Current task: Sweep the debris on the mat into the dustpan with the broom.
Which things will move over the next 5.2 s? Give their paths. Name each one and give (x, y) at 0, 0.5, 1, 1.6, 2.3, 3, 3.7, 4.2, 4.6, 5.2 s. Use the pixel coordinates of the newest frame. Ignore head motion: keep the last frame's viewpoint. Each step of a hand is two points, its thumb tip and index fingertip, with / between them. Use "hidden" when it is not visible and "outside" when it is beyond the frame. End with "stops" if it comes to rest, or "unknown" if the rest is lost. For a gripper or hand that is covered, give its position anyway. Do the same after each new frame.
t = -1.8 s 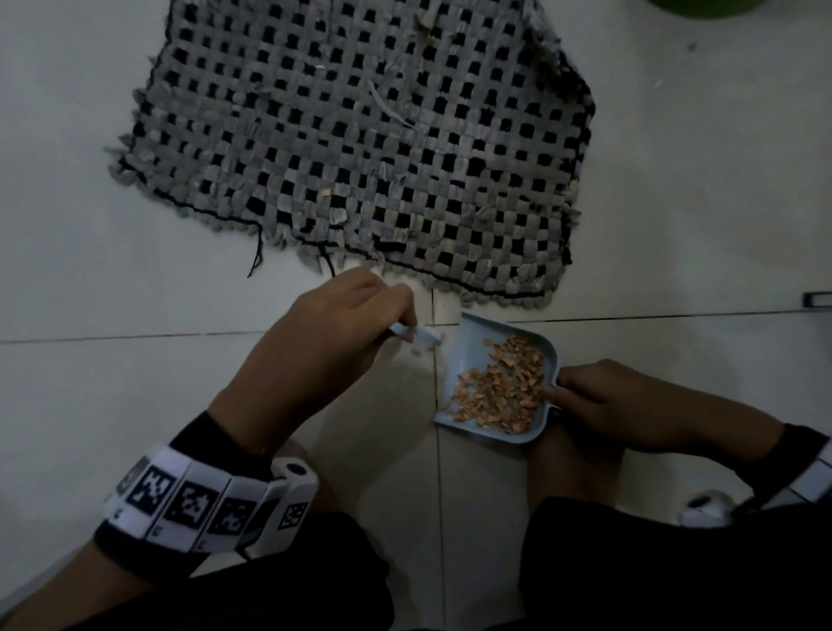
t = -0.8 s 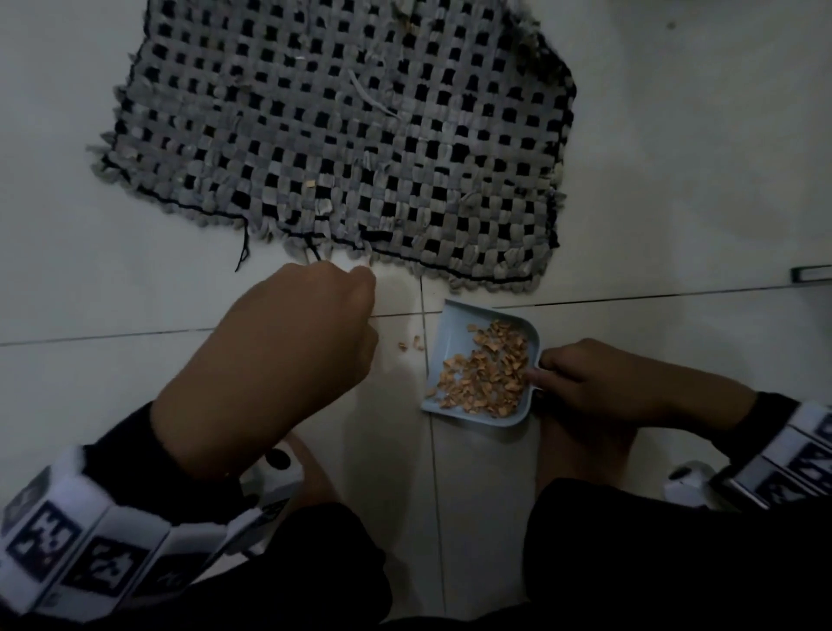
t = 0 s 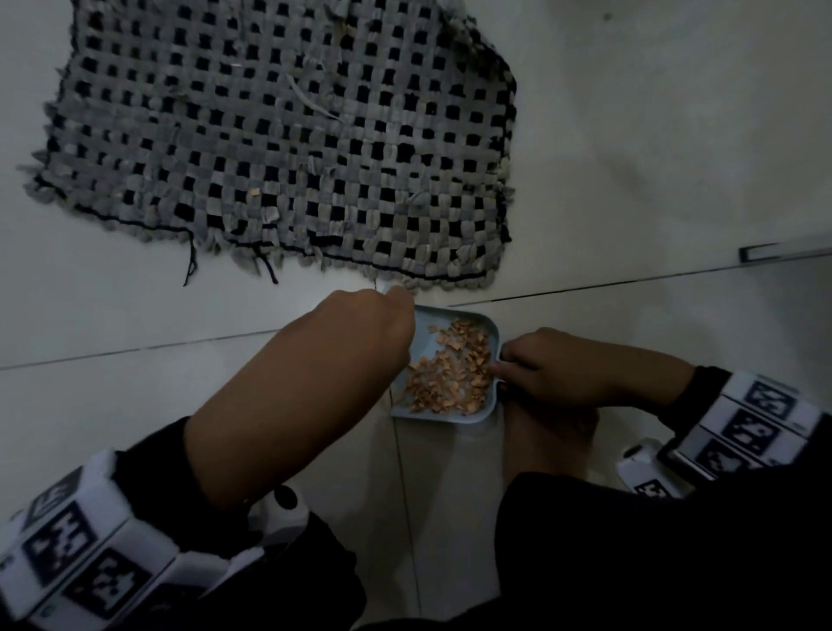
small light blue hand broom: hidden (389, 319) (364, 313) (217, 118) (326, 156) (317, 125) (121, 93) (243, 96) (177, 65) (184, 88)
small light blue dustpan: (447, 366) (445, 364) (445, 363) (405, 248) (346, 146) (345, 144) (344, 184) stops
pile of orange-brown debris: (450, 371) (450, 369) (452, 370) (407, 263) hidden hidden (362, 196) stops
left hand: (397, 324)/(394, 311) (396, 323)/(382, 311) (358, 304)/(350, 307) (164, 129)/(168, 133) (381, 205)/(387, 165) (396, 195)/(392, 155) (82, 51)/(84, 80) (251, 100)/(245, 128) (170, 55)/(164, 85) (181, 83)/(179, 117)
right hand: (485, 364)/(519, 384) (484, 364)/(513, 384) (488, 362)/(517, 382) (448, 265)/(474, 297) (396, 215)/(401, 246) (394, 213)/(398, 252) (386, 197)/(409, 235) (378, 191)/(412, 230) stops

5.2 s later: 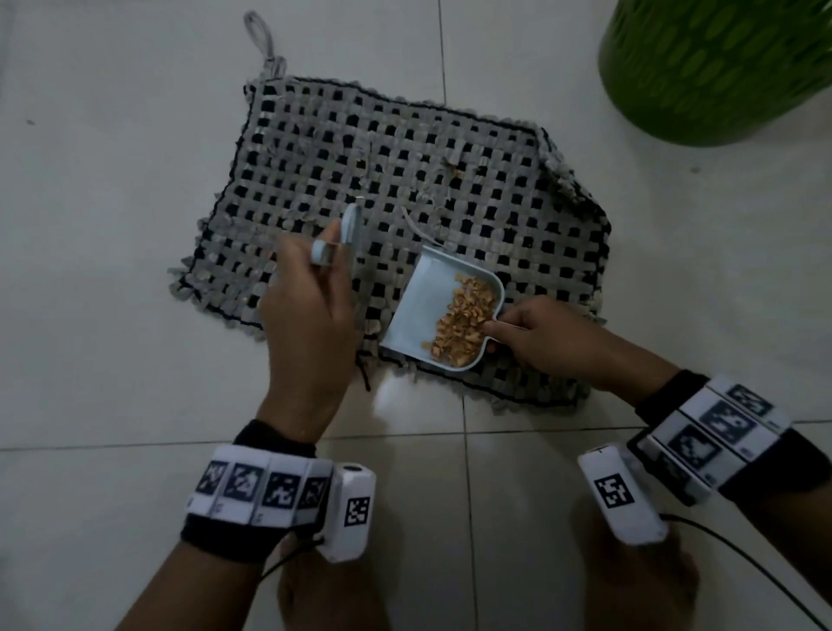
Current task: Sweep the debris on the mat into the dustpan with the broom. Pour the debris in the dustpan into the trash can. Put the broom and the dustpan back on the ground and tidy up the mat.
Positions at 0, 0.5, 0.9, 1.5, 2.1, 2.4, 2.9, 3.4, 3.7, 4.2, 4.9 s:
small light blue hand broom: (345, 245) (334, 273) (258, 248) outside hidden hidden hidden hidden hidden hidden hidden
small light blue dustpan: (446, 310) (442, 310) (494, 206) outside hidden outside outside hidden hidden hidden hidden
pile of orange-brown debris: (463, 321) (463, 322) (510, 230) outside outside outside hidden hidden hidden hidden hidden
left hand: (345, 242)/(334, 265) (320, 265)/(315, 275) (213, 234)/(231, 236) outside unknown
right hand: (481, 321)/(510, 359) (484, 325)/(512, 361) (533, 241)/(553, 286) outside/(803, 9) outside outside outside unknown

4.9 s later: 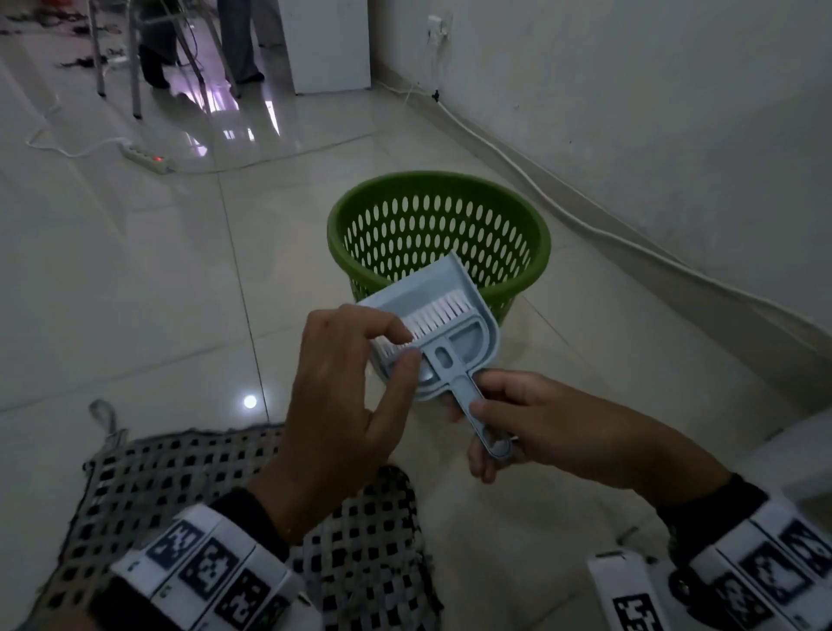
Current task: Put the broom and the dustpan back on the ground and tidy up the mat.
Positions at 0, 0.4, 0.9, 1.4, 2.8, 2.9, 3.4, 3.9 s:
small light blue hand broom: (442, 351) (466, 485) (480, 453) (472, 465) hidden hidden hidden hidden
small light blue dustpan: (432, 327) (462, 470) (475, 443) (464, 452) hidden hidden hidden hidden
gray and black woven mat: (241, 540) (241, 540) (241, 540) (269, 557) (102, 536) (109, 515) (117, 481) (116, 480)
left hand: (408, 346)/(400, 338) (442, 501)/(454, 475) (454, 533)/(472, 499) (297, 502)/(314, 493) outside outside/(1, 524) (23, 519)/(19, 482) (58, 516)/(24, 482)
right hand: (470, 401)/(442, 401) (488, 514)/(480, 526) (500, 481)/(496, 496) (389, 501)/(383, 473) (148, 548)/(128, 500) (154, 526)/(136, 479) (166, 482)/(145, 442) (194, 392)/(197, 368)

